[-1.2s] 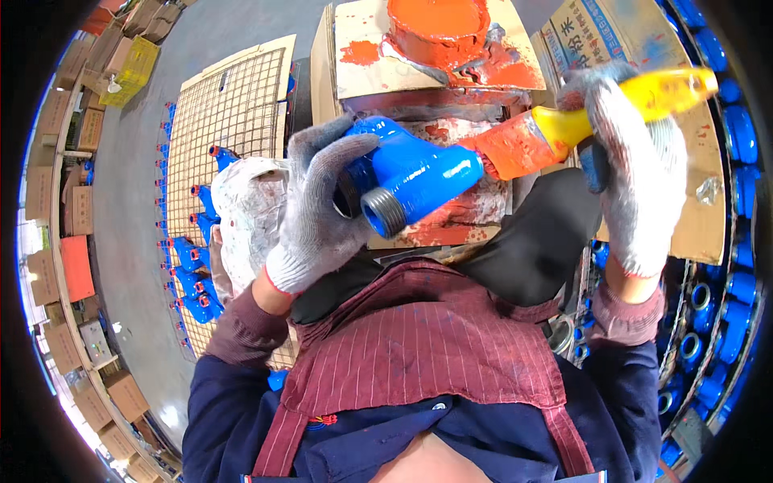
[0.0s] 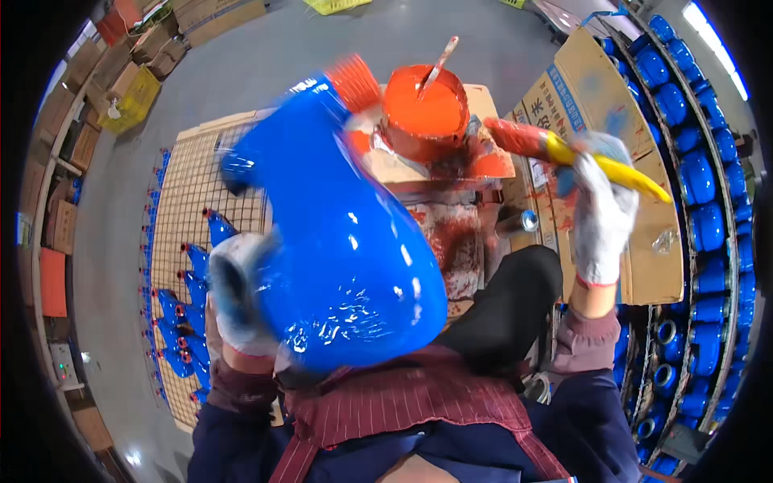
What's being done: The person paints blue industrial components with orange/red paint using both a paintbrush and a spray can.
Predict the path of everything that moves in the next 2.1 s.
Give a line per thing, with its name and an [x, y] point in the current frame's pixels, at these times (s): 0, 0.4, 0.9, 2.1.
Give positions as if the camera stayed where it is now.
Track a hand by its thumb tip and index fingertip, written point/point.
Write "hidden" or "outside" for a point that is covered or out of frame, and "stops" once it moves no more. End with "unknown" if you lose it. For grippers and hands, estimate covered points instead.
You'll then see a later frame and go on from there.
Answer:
blue metal pipe fitting with threaded ends: [332, 229] [331, 184] [399, 292] [433, 260]
yellow-handled paintbrush: [570, 155] [472, 100] [513, 148] [557, 229]
left hand: [299, 242]/[368, 224] [317, 194]/[348, 177] [388, 298]/[379, 258] [470, 308]/[466, 248]
right hand: [578, 159]/[573, 146] [460, 99]/[465, 98] [539, 129]/[529, 132] [572, 248]/[580, 235]

